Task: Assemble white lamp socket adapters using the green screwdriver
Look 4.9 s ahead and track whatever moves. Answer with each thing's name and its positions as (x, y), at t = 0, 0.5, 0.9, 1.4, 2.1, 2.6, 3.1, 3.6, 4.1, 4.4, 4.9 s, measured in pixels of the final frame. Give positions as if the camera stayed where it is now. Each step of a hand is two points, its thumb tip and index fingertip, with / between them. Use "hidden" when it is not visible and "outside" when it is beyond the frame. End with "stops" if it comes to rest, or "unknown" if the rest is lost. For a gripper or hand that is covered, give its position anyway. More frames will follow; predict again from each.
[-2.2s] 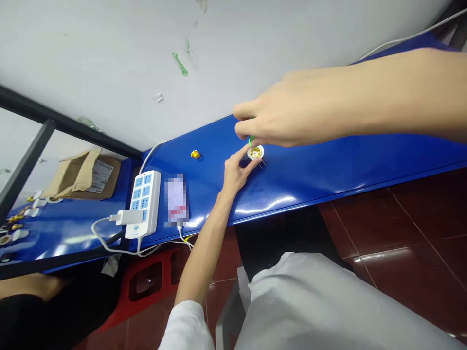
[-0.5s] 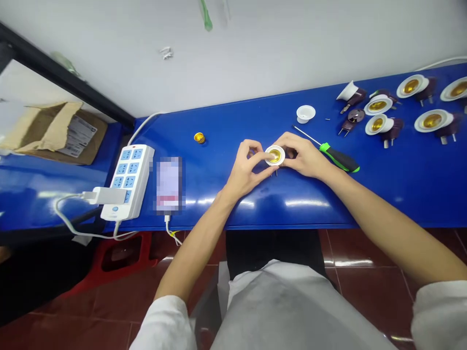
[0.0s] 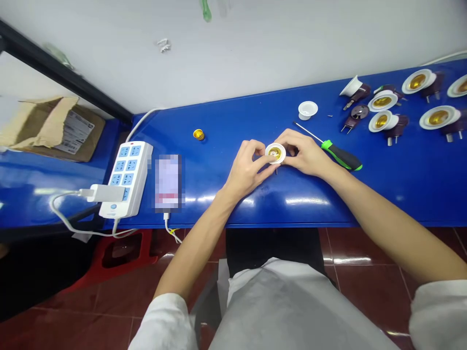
left hand: (277, 164)/(275, 159) (276, 165)/(275, 159) (276, 164)/(274, 159) (277, 164)/(277, 158) (277, 162)/(272, 159) (278, 164)/(274, 160) (277, 164)/(274, 160) (280, 166)/(273, 151) (263, 151)/(254, 136) (256, 145)/(250, 135) (253, 142)/(249, 135)
right hand: (271, 162)/(272, 154) (270, 162)/(271, 153) (270, 161)/(271, 153) (269, 162)/(271, 153) (271, 160)/(271, 153) (270, 161)/(271, 153) (271, 163)/(269, 152) (271, 165)/(266, 149) (343, 105)/(341, 101) (324, 116)/(330, 117) (324, 115)/(326, 111)

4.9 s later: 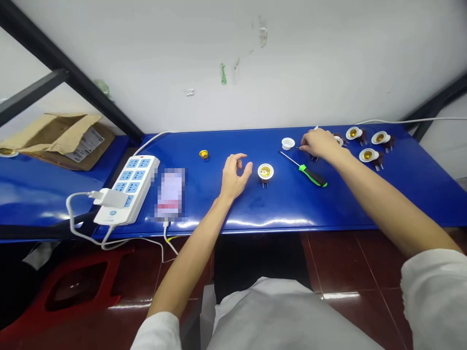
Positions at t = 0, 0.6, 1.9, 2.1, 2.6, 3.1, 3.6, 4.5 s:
green and black screwdriver: (304, 169) (304, 169) (303, 163) (302, 162) (333, 170) (305, 106) (289, 119) (280, 123)
left hand: (251, 162)/(248, 157) (247, 153)/(242, 150) (259, 139)/(251, 138) (257, 136)/(249, 137) (256, 138)/(250, 135) (255, 140)/(253, 142) (252, 133)/(246, 133) (245, 131)/(237, 132)
right hand: (302, 147)/(303, 145) (314, 129)/(315, 132) (270, 149)/(266, 137) (294, 168)/(296, 157) (337, 172)/(340, 171) (311, 119)/(322, 105) (296, 125)/(300, 128) (284, 132)/(284, 132)

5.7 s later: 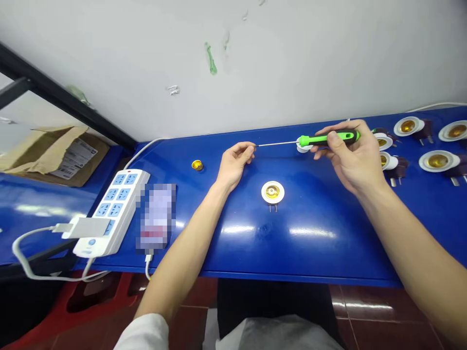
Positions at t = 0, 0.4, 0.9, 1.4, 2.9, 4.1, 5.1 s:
green and black screwdriver: (306, 141) (306, 141) (308, 143) (307, 141) (312, 143) (315, 146) (326, 143)
tiny metal screw: (257, 146) (257, 147) (259, 149) (258, 146) (263, 150) (266, 149) (270, 147)
left hand: (260, 146)/(255, 147) (259, 146)/(256, 148) (262, 148)/(258, 151) (261, 145)/(258, 147) (264, 150)/(262, 151) (262, 154)/(264, 142) (267, 151)/(267, 140)
right hand: (326, 136)/(333, 131) (326, 137)/(334, 131) (321, 147)/(335, 134) (322, 147)/(336, 133) (330, 136)/(337, 132) (330, 127)/(340, 146) (350, 122)/(348, 142)

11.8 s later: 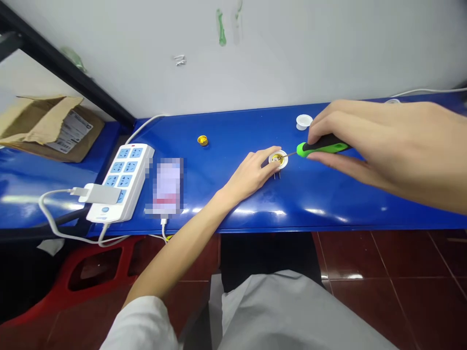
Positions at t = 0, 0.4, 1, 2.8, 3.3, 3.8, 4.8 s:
green and black screwdriver: (306, 150) (306, 151) (307, 150) hidden (304, 155) (302, 151) (296, 154)
left hand: (278, 171)/(283, 163) (278, 171)/(282, 163) (278, 172)/(285, 162) (278, 171)/(285, 161) (279, 171)/(284, 162) (279, 170)/(283, 163) (281, 169)/(281, 150)

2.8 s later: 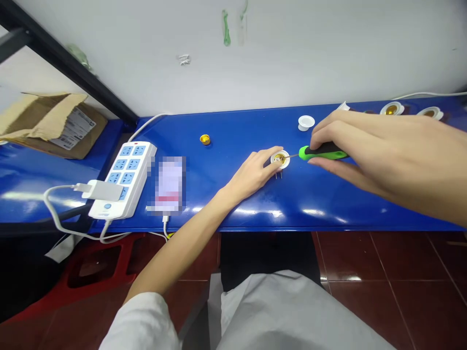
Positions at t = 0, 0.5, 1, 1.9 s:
left hand: (280, 171)/(286, 162) (280, 171)/(286, 162) (281, 170)/(285, 163) (282, 169)/(283, 151)

